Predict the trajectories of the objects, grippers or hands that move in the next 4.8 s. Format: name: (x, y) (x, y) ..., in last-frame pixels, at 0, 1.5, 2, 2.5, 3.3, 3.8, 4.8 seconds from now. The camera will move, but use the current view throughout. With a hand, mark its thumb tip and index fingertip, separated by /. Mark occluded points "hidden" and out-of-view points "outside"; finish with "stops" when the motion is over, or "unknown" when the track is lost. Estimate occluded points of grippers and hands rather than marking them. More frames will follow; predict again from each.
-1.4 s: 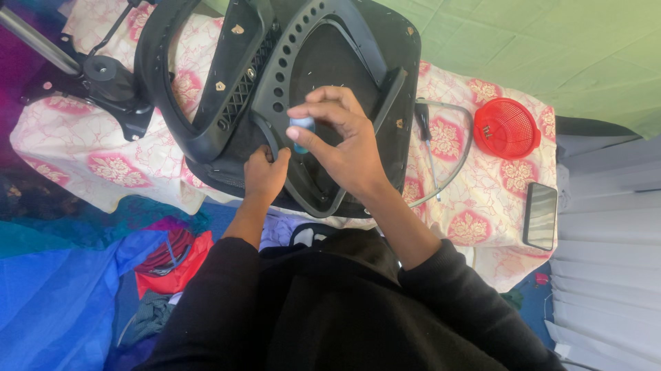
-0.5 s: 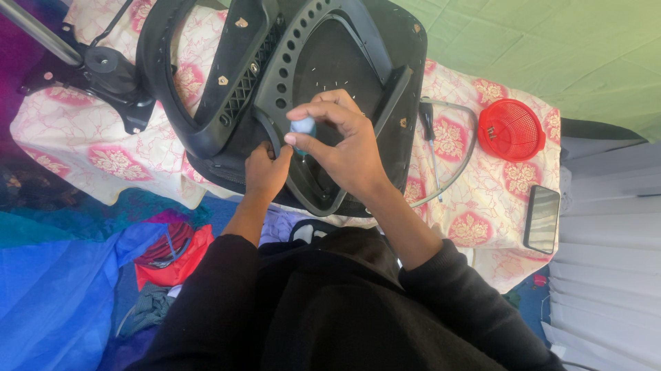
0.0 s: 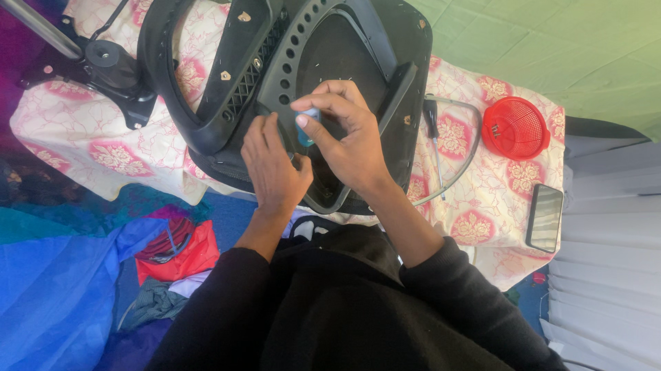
blue-handled screwdriver: (307, 128) (317, 123) (325, 119) (337, 121) (350, 123) (354, 118) (377, 126)
black plastic chair armrest: (335, 97) (342, 96) (347, 96) (350, 95) (359, 94) (364, 94) (376, 93)
left hand: (298, 157)/(273, 119) (318, 151)/(306, 147) (324, 151)/(313, 147) (329, 151)/(319, 140) (337, 153)/(328, 141) (338, 152)/(332, 148) (347, 162)/(337, 156)
right hand: (302, 122)/(296, 106) (309, 130)/(309, 82) (317, 127)/(317, 77) (322, 127)/(321, 78) (330, 130)/(332, 76) (342, 128)/(344, 71) (352, 136)/(357, 71)

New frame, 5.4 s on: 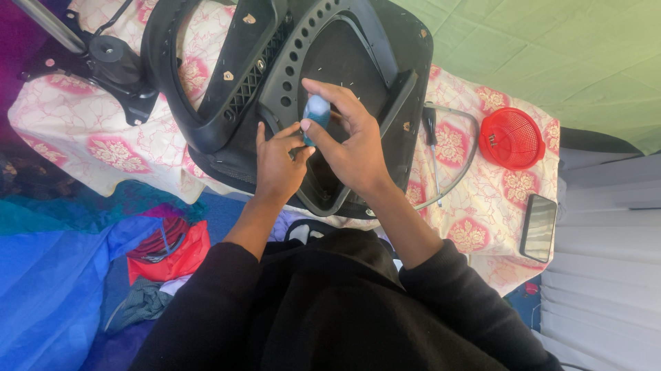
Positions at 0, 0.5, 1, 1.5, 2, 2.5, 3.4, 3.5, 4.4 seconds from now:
blue-handled screwdriver: (315, 120) (322, 116) (324, 123) (324, 123) (337, 118) (307, 116) (300, 118) stops
black plastic chair armrest: (336, 100) (342, 99) (344, 99) (348, 100) (349, 98) (319, 101) (315, 104) stops
left hand: (313, 147)/(310, 145) (320, 149)/(311, 148) (321, 156)/(309, 152) (324, 154)/(312, 145) (293, 154)/(313, 134) (289, 165)/(292, 155) (284, 158)/(285, 157) stops
right hand: (306, 126)/(306, 82) (314, 126)/(314, 80) (318, 129)/(317, 84) (317, 133)/(321, 82) (332, 123)/(340, 73) (302, 120)/(309, 83) (297, 121)/(302, 89) stops

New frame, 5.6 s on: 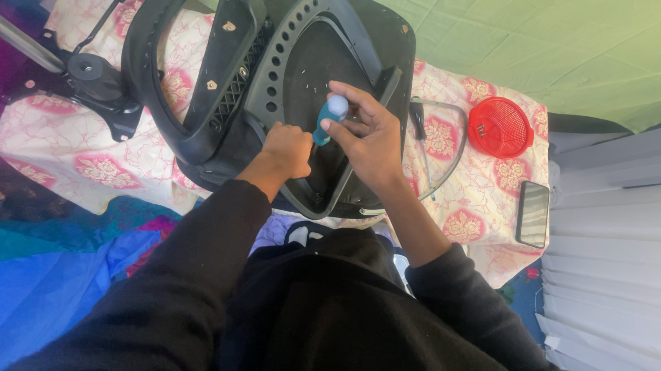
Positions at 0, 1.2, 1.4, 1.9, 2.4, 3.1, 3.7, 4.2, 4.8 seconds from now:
blue-handled screwdriver: (328, 122) (342, 118) (343, 118) (340, 118) (338, 117) (337, 116) (341, 117) (346, 118) (348, 119)
right hand: (326, 124)/(332, 84) (339, 120)/(347, 78) (341, 121)/(349, 79) (339, 121)/(347, 80) (337, 119)/(344, 79) (336, 118)/(343, 78) (339, 119)/(347, 79) (345, 119)/(354, 80) (348, 120)/(356, 80)

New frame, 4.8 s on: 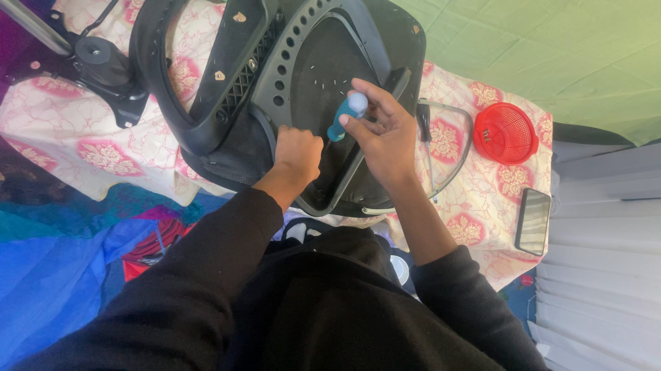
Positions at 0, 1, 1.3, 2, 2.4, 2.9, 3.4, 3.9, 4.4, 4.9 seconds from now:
blue-handled screwdriver: (346, 118) (346, 118) (346, 118) (357, 140) (331, 164) (328, 166) (325, 167) (323, 169) (323, 168) (322, 158)
left hand: (311, 168)/(308, 160) (311, 165)/(306, 157) (305, 165)/(307, 154) (303, 165)/(308, 156) (295, 166)/(306, 157) (295, 162)/(303, 150) (296, 160)/(307, 151) (293, 150)/(299, 134) (294, 126)/(278, 153) (261, 116)/(292, 128)
right hand: (345, 120)/(355, 82) (344, 120)/(356, 81) (341, 123)/(349, 87) (333, 132)/(337, 121) (312, 172)/(313, 163) (308, 174)/(308, 166) (307, 179)/(308, 175) (306, 183)/(311, 177) (308, 182)/(308, 172) (317, 172)/(319, 164)

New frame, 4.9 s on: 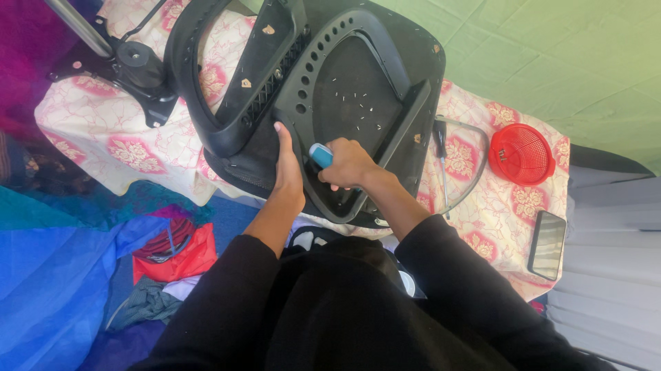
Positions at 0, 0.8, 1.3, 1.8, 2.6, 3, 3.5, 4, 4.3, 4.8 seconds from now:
blue-handled screwdriver: (329, 163) (323, 165) (326, 168) (331, 172) (338, 173) (343, 172) (343, 174) (349, 179) (354, 179) (360, 183)
black plastic chair armrest: (350, 110) (353, 118) (355, 120) (360, 120) (368, 120) (371, 120) (375, 121) (380, 120) (386, 121) (392, 121)
left hand: (276, 122)/(303, 135) (281, 142)/(316, 143) (283, 144)/(318, 147) (286, 145)/(320, 147) (290, 147)/(323, 149) (292, 147)/(328, 147) (294, 150)/(329, 152) (297, 151)/(335, 154) (299, 154)/(337, 154) (302, 154)/(342, 156)
right hand: (324, 175)/(327, 168) (318, 179)/(326, 169) (321, 183)/(329, 171) (325, 188)/(334, 171) (330, 192)/(342, 175) (338, 188)/(349, 179) (339, 194)/(351, 178) (343, 197)/(356, 181) (351, 201)/(360, 189) (354, 205)/(365, 190)

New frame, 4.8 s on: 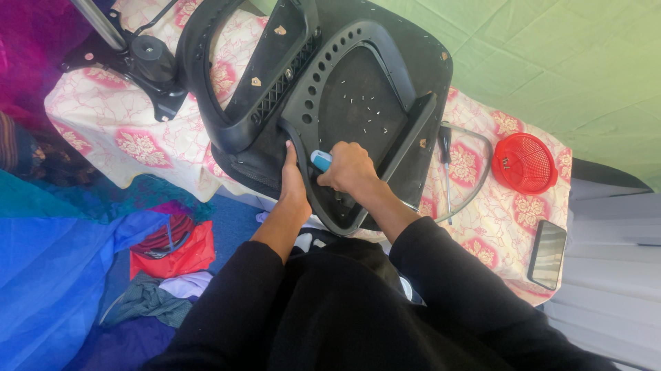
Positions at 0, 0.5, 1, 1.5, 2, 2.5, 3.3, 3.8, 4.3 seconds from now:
blue-handled screwdriver: (329, 166) (356, 157) (396, 142) (421, 139) (424, 135) (428, 164) (437, 143) (432, 173) (456, 178)
left hand: (287, 142)/(319, 146) (298, 138)/(325, 161) (309, 164)/(301, 163) (305, 175)/(287, 161) (318, 159)/(291, 121) (343, 182)/(352, 174) (373, 194)/(348, 178) (354, 212)/(347, 187) (340, 217)/(330, 205)
right hand: (324, 182)/(334, 171) (344, 168)/(358, 164) (382, 142)/(390, 146) (408, 127)/(407, 137) (413, 118)/(417, 116) (412, 151)/(416, 144) (426, 123)/(430, 112) (423, 157)/(426, 153) (446, 156)/(455, 156)

